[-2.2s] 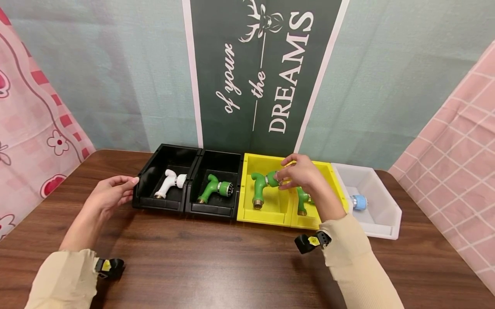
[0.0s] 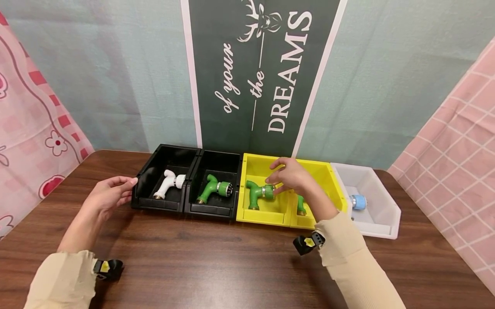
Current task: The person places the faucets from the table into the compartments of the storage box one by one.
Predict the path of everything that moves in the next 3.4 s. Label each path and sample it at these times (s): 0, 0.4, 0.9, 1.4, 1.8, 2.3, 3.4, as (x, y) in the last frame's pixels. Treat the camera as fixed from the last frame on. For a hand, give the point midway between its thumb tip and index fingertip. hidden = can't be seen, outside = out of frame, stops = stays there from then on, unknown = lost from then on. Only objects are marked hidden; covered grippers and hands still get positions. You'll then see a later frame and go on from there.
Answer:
right hand: (273, 176) (274, 176) (275, 176) (278, 178) (285, 180) (294, 185) (318, 193)

